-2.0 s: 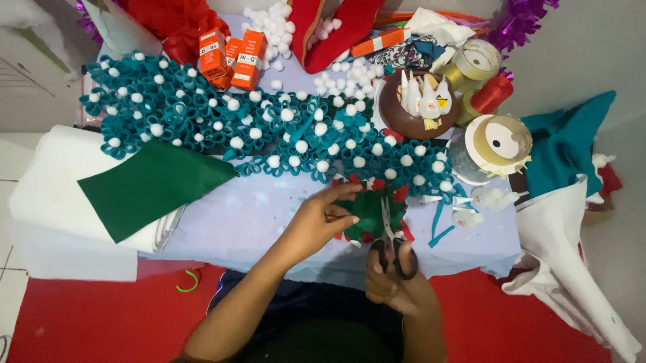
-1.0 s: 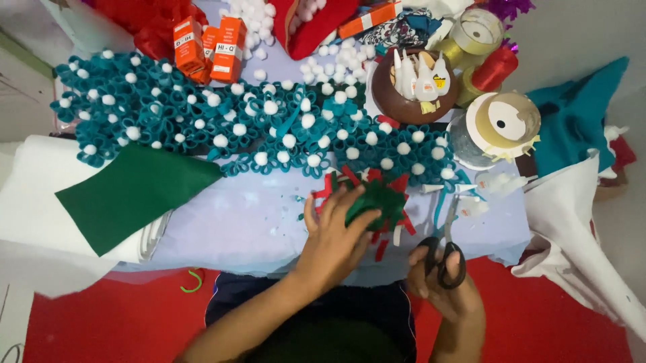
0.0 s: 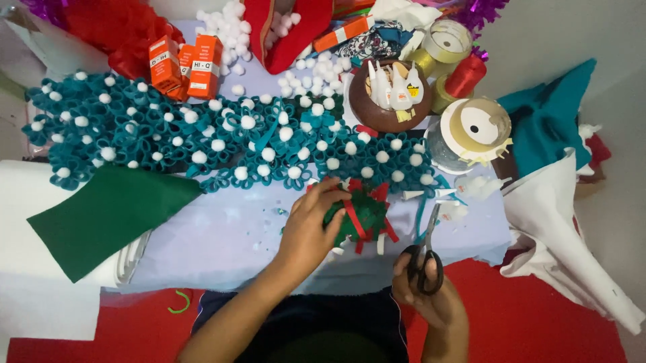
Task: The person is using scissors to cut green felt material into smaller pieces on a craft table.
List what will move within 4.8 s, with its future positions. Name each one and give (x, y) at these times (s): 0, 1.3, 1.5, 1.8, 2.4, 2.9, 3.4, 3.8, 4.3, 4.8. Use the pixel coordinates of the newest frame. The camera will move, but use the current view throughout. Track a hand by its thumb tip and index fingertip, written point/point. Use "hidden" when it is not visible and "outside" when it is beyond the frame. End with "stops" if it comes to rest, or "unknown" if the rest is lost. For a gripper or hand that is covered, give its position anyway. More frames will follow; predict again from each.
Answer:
black-handled scissors: (427, 249) (352, 258) (351, 245) (351, 242) (369, 226) (395, 215) (399, 228) (407, 220) (415, 214) (420, 190)
green felt sheet: (106, 217) (107, 196) (141, 182) (251, 220) (295, 244) (306, 226) (309, 228) (287, 226) (303, 233) (307, 230)
left hand: (342, 212)/(347, 197) (150, 187)/(146, 183) (88, 204)/(83, 186) (216, 224)/(212, 218) (263, 264)/(267, 254) (253, 243)/(251, 209) (248, 243)/(265, 243) (222, 239)/(234, 218) (232, 248)/(235, 210) (230, 220)/(233, 226)
right hand: (429, 262)/(395, 273) (355, 287)/(326, 277) (345, 258)/(325, 270) (336, 271)/(324, 239) (324, 229)/(355, 195) (351, 214)/(371, 182) (356, 223)/(366, 201) (393, 236)/(374, 214) (366, 220)/(383, 185) (408, 248)/(372, 201)

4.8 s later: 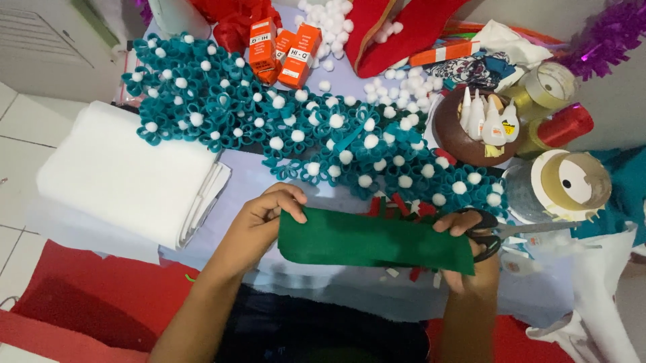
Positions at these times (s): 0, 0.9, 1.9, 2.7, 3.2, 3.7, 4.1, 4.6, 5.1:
black-handled scissors: (503, 232) (517, 226) (522, 233) (511, 245) (508, 242) (530, 241) (526, 238) (508, 237) (531, 238)
green felt sheet: (373, 242) (395, 246) (391, 252) (389, 272) (390, 260) (396, 242) (405, 251) (402, 252) (414, 238)
left hand: (300, 212)/(302, 218) (299, 236)/(300, 229) (308, 223)/(301, 224) (329, 218)/(357, 216) (375, 245)/(379, 229) (380, 226)/(391, 216) (389, 235)/(399, 227) (388, 236)/(400, 222) (395, 225)/(397, 211)
right hand: (472, 287)/(447, 230) (477, 250)/(462, 227) (500, 249)/(470, 235) (481, 274)/(472, 229) (456, 245)/(454, 236) (516, 255)/(474, 219) (472, 241)/(472, 219) (466, 235)/(472, 232) (490, 226)/(492, 225)

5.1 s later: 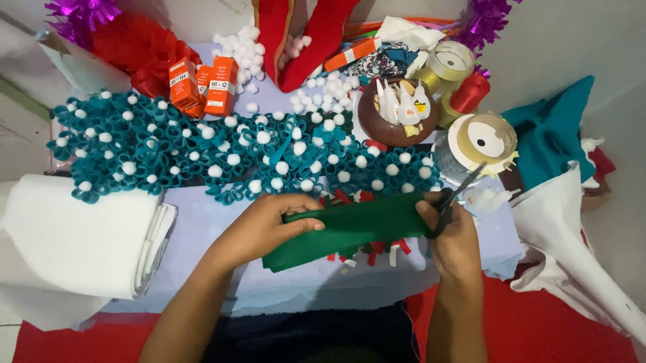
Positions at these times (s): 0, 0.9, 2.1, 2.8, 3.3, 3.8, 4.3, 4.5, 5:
black-handled scissors: (450, 201) (476, 203) (488, 241) (457, 247) (461, 244) (463, 248) (466, 249) (466, 250) (475, 248)
green felt sheet: (349, 228) (365, 212) (373, 225) (347, 215) (351, 216) (352, 215) (358, 218) (359, 219) (370, 219)
left hand: (322, 220)/(325, 207) (295, 217)/(287, 192) (294, 206)/(273, 159) (329, 207)/(325, 183) (328, 208)/(319, 186) (313, 201)/(303, 207) (290, 192)/(306, 204) (281, 195)/(315, 183) (282, 216)/(300, 177)
right hand: (414, 199)/(418, 198) (435, 191)/(439, 200) (447, 231)/(459, 240) (413, 231)/(425, 241) (419, 231)/(427, 240) (422, 233)/(432, 247) (426, 237)/(438, 247) (427, 237)/(437, 246) (437, 236)/(441, 239)

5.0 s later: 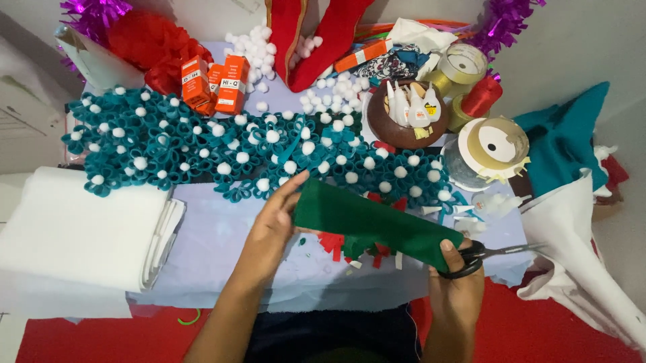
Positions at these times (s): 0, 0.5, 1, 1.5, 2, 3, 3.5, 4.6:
black-handled scissors: (482, 255) (459, 256) (385, 273) (424, 250) (462, 249) (469, 217) (431, 219) (446, 241)
green felt sheet: (376, 222) (316, 230) (340, 242) (353, 264) (357, 257) (374, 241) (349, 226) (366, 218)
left hand: (288, 216)/(307, 178) (344, 234)/(344, 208) (364, 261)/(367, 256) (337, 247)/(350, 227) (324, 229)/(334, 237) (320, 218)/(319, 183) (326, 205)/(309, 157) (351, 243)/(360, 217)
right hand: (443, 242)/(447, 245) (452, 273)/(445, 263) (353, 271)/(370, 249) (384, 250)/(387, 230) (430, 243)/(413, 241) (413, 217)/(415, 217) (411, 230)/(404, 224) (400, 240)/(417, 236)

